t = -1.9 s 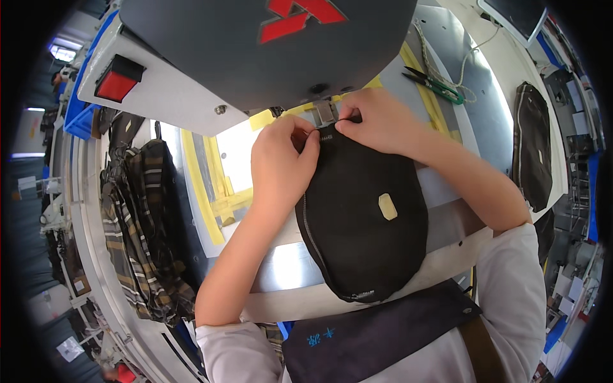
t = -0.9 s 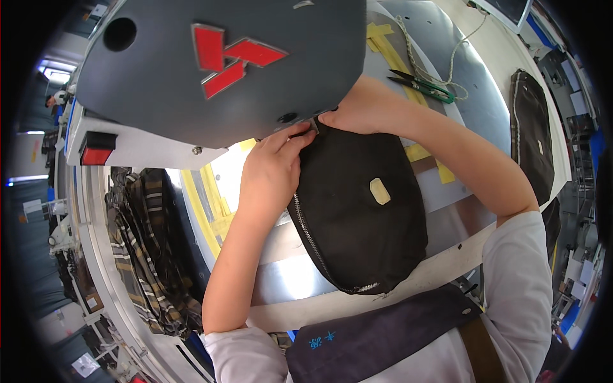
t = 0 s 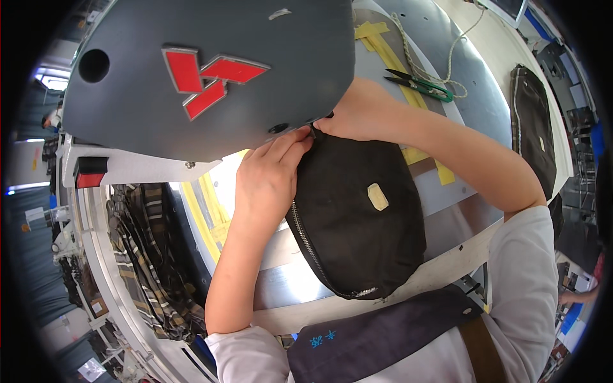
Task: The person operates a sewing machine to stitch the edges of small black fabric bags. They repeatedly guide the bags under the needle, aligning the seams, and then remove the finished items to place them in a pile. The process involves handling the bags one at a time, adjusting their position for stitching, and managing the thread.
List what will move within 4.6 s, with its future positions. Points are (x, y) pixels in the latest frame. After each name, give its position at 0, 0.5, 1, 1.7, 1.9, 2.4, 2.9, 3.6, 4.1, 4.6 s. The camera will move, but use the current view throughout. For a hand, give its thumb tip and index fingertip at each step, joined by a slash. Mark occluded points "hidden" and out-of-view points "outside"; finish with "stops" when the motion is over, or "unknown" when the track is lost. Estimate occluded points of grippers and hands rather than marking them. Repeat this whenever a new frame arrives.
left hand: (288, 159)/(304, 143) (319, 160)/(315, 135) (317, 162)/(316, 135) (307, 165)/(311, 136) (303, 164)/(307, 140) (304, 162)/(312, 140) (305, 164)/(311, 141) (303, 165)/(310, 142) (303, 165)/(309, 142) (299, 155)/(303, 134)
right hand: (321, 120)/(323, 113) (318, 118)/(323, 108) (334, 122)/(332, 117) (340, 140)/(333, 132) (341, 142)/(334, 134) (343, 139)/(337, 131) (344, 142)/(338, 134) (344, 144)/(338, 136) (345, 143)/(339, 134) (340, 132)/(334, 123)

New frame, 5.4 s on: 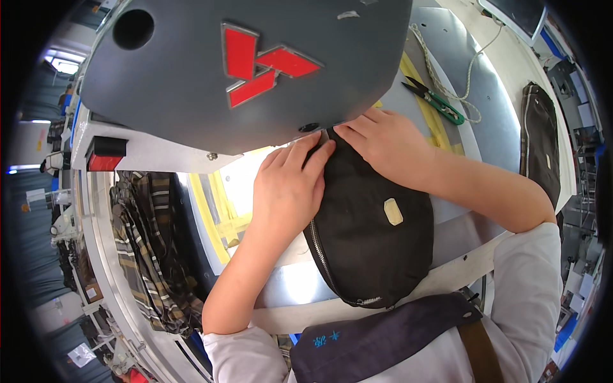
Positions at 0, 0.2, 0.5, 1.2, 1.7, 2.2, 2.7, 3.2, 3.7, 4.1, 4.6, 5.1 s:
black zippered fabric bag: (371, 222) (372, 223) (372, 223) (370, 223) (362, 218) (374, 221) (373, 263) (374, 256) (370, 263) (370, 272) (381, 268) (369, 264)
green-handled thread snips: (437, 101) (437, 101) (437, 101) (437, 101) (437, 101) (437, 101) (437, 101) (457, 89) (370, 153) (364, 161) (364, 138) (364, 138)
left hand: (316, 168)/(331, 145) (316, 168)/(334, 147) (315, 170)/(334, 147) (312, 164)/(328, 142) (304, 159)/(319, 138) (323, 164)/(335, 139) (350, 217)/(349, 205) (353, 220)/(350, 204) (351, 223)/(350, 218) (354, 232)/(355, 221) (351, 233)/(342, 202) (346, 219)/(332, 204)
right hand: (358, 143)/(352, 130) (359, 145)/(350, 132) (358, 144)/(350, 131) (356, 142)/(350, 132) (344, 139)/(338, 126) (355, 140)/(346, 128) (394, 210)/(384, 198) (466, 92)/(464, 85) (378, 167)/(386, 146) (371, 176)/(385, 157) (364, 216)/(371, 209) (358, 206)/(364, 195)

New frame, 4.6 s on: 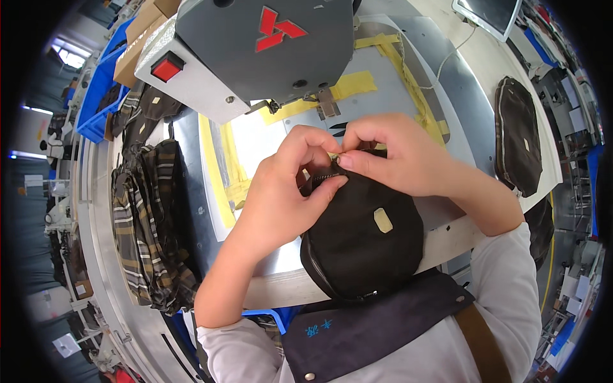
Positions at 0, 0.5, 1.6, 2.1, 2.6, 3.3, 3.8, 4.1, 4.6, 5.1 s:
black zippered fabric bag: (364, 228) (353, 222) (352, 234) (354, 231) (354, 231) (515, 134) stops
black zippered fabric bag: hidden hidden hidden hidden hidden hidden (129, 241) (132, 230) (84, 265) (321, 211)
green-handled thread snips: (343, 128) (343, 128) (343, 128) (343, 128) (343, 128) (343, 128) (357, 132) (432, 94) (438, 98) (438, 98)
left hand: (334, 185)/(326, 152) (329, 170)/(318, 158) (335, 190)/(327, 178) (341, 186)/(330, 176) (339, 173)/(332, 177) (336, 205)/(336, 172) (171, 205)/(158, 189) (134, 224)/(132, 224) (71, 300)/(75, 286) (252, 219)/(258, 218)
right hand: (344, 163)/(350, 161) (338, 151)/(344, 148) (346, 170)/(352, 166) (347, 160)/(355, 163) (349, 165)/(353, 165) (541, 110)/(548, 97) (399, 128)/(388, 115) (460, 107)/(454, 93) (403, 155)/(384, 133) (350, 137)/(334, 136)

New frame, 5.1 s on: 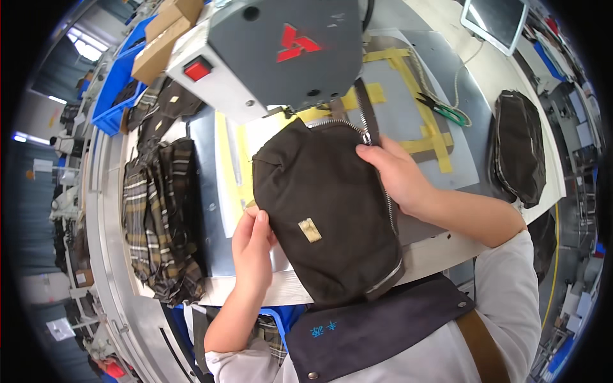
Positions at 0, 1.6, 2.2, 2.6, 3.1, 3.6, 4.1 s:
black zippered fabric bag: (328, 211) (333, 219) (330, 214) (335, 215) stops
left hand: (262, 216)/(268, 216) (321, 164)/(322, 156) (328, 171)/(329, 167) (328, 172)/(329, 168) (328, 171)/(324, 163) (323, 172)/(327, 160) (331, 174)/(326, 164)
right hand: (358, 144)/(343, 143) (340, 154)/(339, 145) (342, 160)/(348, 157) (341, 156)/(346, 154) (346, 165)/(345, 157) (355, 172)/(346, 164) (341, 156)/(347, 161)

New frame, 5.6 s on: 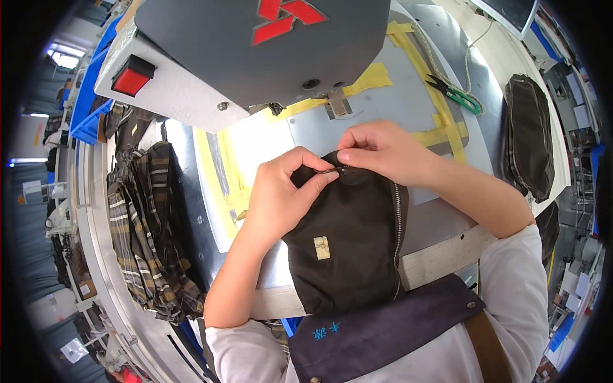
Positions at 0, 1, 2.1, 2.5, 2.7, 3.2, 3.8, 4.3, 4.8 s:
left hand: (328, 176)/(321, 172) (332, 171)/(322, 169) (316, 159)/(311, 155) (325, 166)/(318, 162) (322, 164)/(315, 162) (325, 169)/(317, 164) (320, 160)/(315, 156) stops

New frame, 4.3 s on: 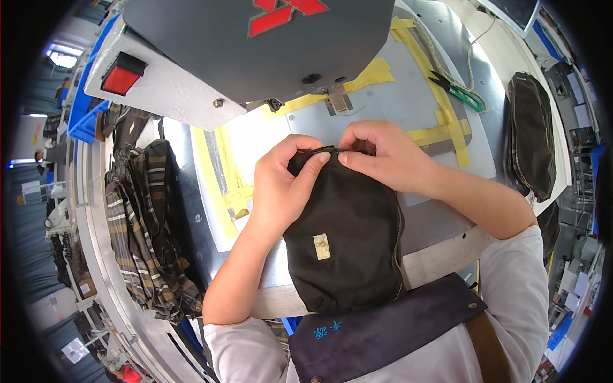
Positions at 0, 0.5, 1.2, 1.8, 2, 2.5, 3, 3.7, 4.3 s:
black zippered fabric bag: (345, 231) (345, 231) (345, 230) (351, 214) (353, 211) (352, 204) (352, 195) (356, 197) (356, 197)
left hand: (322, 155)/(317, 149) (323, 156)/(318, 151) (324, 156)/(318, 152) (328, 133)/(320, 131) (327, 126)/(315, 123) (326, 120)/(315, 120) (328, 109)/(316, 100) (329, 106)/(315, 98) (326, 99)/(314, 96)
right hand: (342, 160)/(346, 157) (342, 161)/(344, 154) (347, 163)/(351, 153) (354, 128)/(358, 122) (355, 121)/(357, 113) (357, 113)/(356, 105) (356, 102)/(352, 95) (361, 116)/(347, 107) (358, 120)/(344, 111)

